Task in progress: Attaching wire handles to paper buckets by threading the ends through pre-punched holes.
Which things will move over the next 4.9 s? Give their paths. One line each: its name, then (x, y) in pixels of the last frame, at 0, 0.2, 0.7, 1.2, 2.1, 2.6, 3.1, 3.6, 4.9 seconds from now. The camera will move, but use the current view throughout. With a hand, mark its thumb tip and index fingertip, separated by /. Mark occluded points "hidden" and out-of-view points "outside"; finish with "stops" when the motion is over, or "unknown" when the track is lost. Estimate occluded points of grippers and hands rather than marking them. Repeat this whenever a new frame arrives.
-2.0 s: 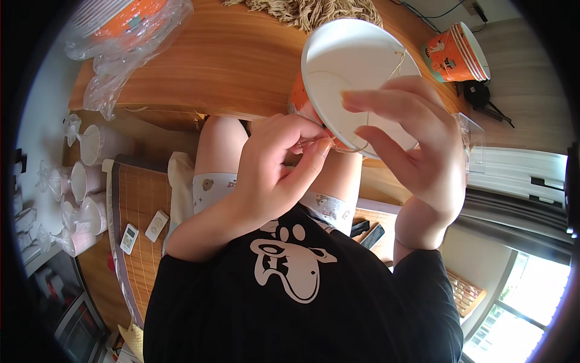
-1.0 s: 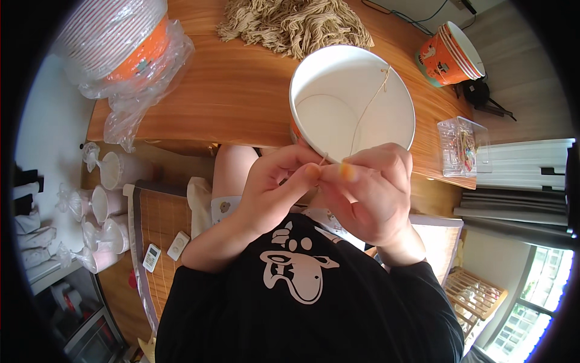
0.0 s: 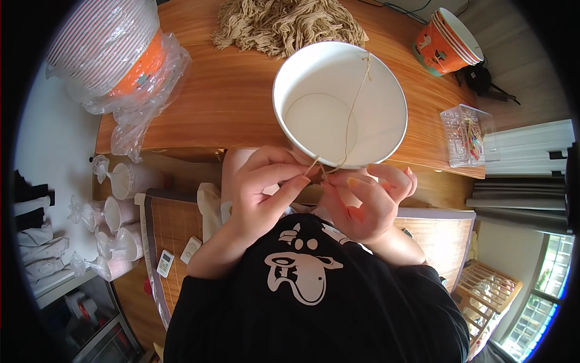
tan twine handle: (350, 118) (347, 120) (346, 125) (349, 127) (352, 125) (353, 125) (351, 125) (339, 128) (340, 124)
left hand: (304, 181)/(310, 172) (306, 182)/(309, 172) (308, 180)/(309, 173) (312, 188)/(318, 181) (314, 193)/(325, 188) (319, 201)/(316, 170) (317, 188)/(321, 174) (311, 177)/(306, 171) (312, 178)/(307, 174)
right hand: (329, 179)/(345, 180) (321, 187)/(341, 178) (319, 195)/(332, 193) (322, 195)/(342, 190) (330, 192)/(355, 208) (331, 188)/(342, 183) (330, 188)/(343, 189) (338, 175)/(337, 167) (330, 172)/(330, 161)

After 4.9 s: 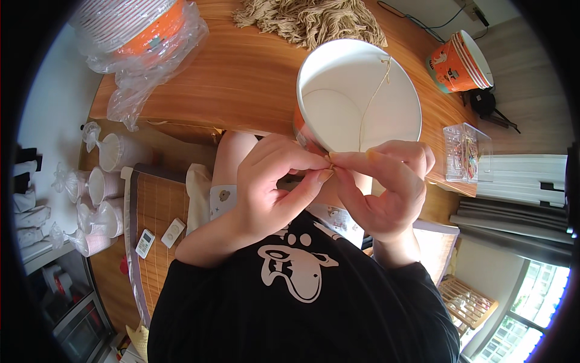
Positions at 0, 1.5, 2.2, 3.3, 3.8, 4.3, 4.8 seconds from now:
tan twine handle: (362, 120) (362, 125) (363, 126) (363, 130) (363, 130) (371, 127) (399, 81)
left hand: (323, 170)/(321, 164) (326, 176)/(328, 170) (325, 166)/(329, 157) (325, 160)/(348, 151) (341, 175)/(358, 168) (315, 151)/(334, 153) (311, 160)/(322, 162)
right hand: (342, 166)/(352, 153) (340, 175)/(363, 164) (348, 172)/(370, 160) (351, 203)/(387, 193) (355, 183)/(377, 194) (356, 188)/(378, 192) (395, 148)/(417, 128)

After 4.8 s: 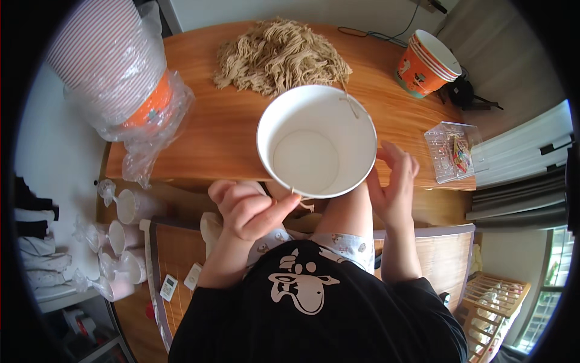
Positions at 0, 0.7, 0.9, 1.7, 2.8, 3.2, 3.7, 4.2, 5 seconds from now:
orange paper bucket with white interior: (316, 142) (309, 138) (317, 134) (440, 44) (437, 53) stops
tan twine handle: (352, 107) (289, 193) (295, 180) hidden hidden hidden hidden hidden hidden
orange paper bucket with white interior: hidden hidden hidden hidden hidden hidden hidden (280, 119) (318, 140)
left hand: (290, 196)/(297, 197) (265, 193)/(267, 185) (113, 103)/(106, 99) unknown
right hand: (371, 167)/(384, 144) (356, 168)/(371, 139) (351, 175)/(355, 163) (443, 50)/(445, 53) (417, 54)/(415, 35) (363, 61)/(365, 48) (309, 64)/(313, 61) (309, 64)/(312, 62) (321, 57)/(326, 62)

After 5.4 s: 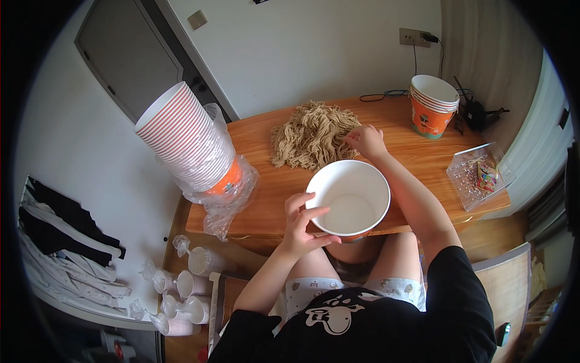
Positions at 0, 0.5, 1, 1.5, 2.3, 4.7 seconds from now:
orange paper bucket with white interior: (348, 200) (350, 198) (392, 196) (392, 196) (392, 196) (386, 191)
tan twine handle: hidden hidden hidden (382, 283) (364, 275) (346, 266)
left hand: (342, 239)/(327, 211) (356, 241)/(301, 195) (388, 284)/(361, 244) (384, 287)/(382, 286) (344, 263)/(340, 279) (342, 268)/(344, 269)
right hand: (346, 141)/(351, 141) (405, 133)/(400, 136) (425, 294)/(431, 289) (387, 285)/(388, 278) (384, 279)/(383, 274) (377, 223)/(376, 217)

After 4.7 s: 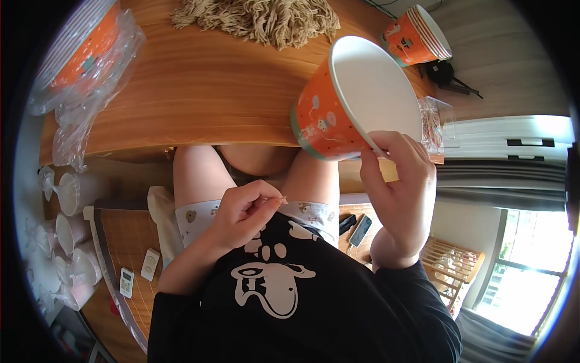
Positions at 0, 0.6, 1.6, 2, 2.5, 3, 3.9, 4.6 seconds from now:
orange paper bucket with white interior: (358, 100) (352, 115) (347, 127) (349, 125) (350, 126) (354, 126) (370, 132) (366, 135)
tan twine handle: (283, 200) (287, 202) (326, 190) (348, 184) (346, 186) (349, 191) (365, 184) (356, 191)
left hand: (276, 202)/(280, 203) (280, 201)/(284, 202) (330, 194)/(345, 186) (334, 176)/(346, 172) (330, 182)/(343, 178) (333, 183)/(345, 178) (354, 180)/(357, 177) (346, 186)/(353, 181)
right hand: (369, 153)/(372, 144) (361, 181)/(361, 170) (361, 199)/(367, 191) (364, 198)/(369, 185) (361, 200)/(370, 186) (375, 198)/(378, 188) (371, 187)/(383, 172) (378, 191)/(391, 179)

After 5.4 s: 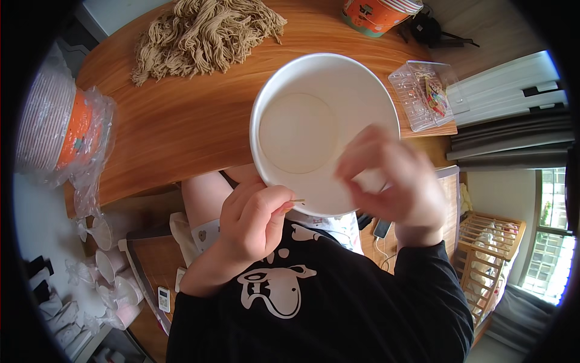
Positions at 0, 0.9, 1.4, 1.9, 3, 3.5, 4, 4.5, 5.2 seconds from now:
orange paper bucket with white interior: (324, 133) (332, 149) (335, 156) (323, 174) (308, 129) (296, 133) (292, 135) (290, 132) (281, 137)
tan twine handle: (298, 201) (310, 222) (317, 229) (273, 234) hidden (264, 181) (275, 175) (277, 172) (280, 160)
left hand: (288, 194)/(288, 191) (302, 214)/(301, 210) (310, 223)/(308, 217) (260, 223)/(268, 221) (234, 152)/(247, 143) (259, 186)/(253, 186) (270, 183)/(258, 181) (271, 182)/(259, 176) (277, 201)/(268, 191)
right hand: (356, 176)/(357, 165) (377, 101)/(376, 84) (371, 101)/(369, 92) (378, 118)/(359, 112) (451, 90)/(449, 90) (428, 81)/(430, 74) (357, 124)/(351, 116) (306, 164)/(293, 152) (302, 148)/(283, 136)

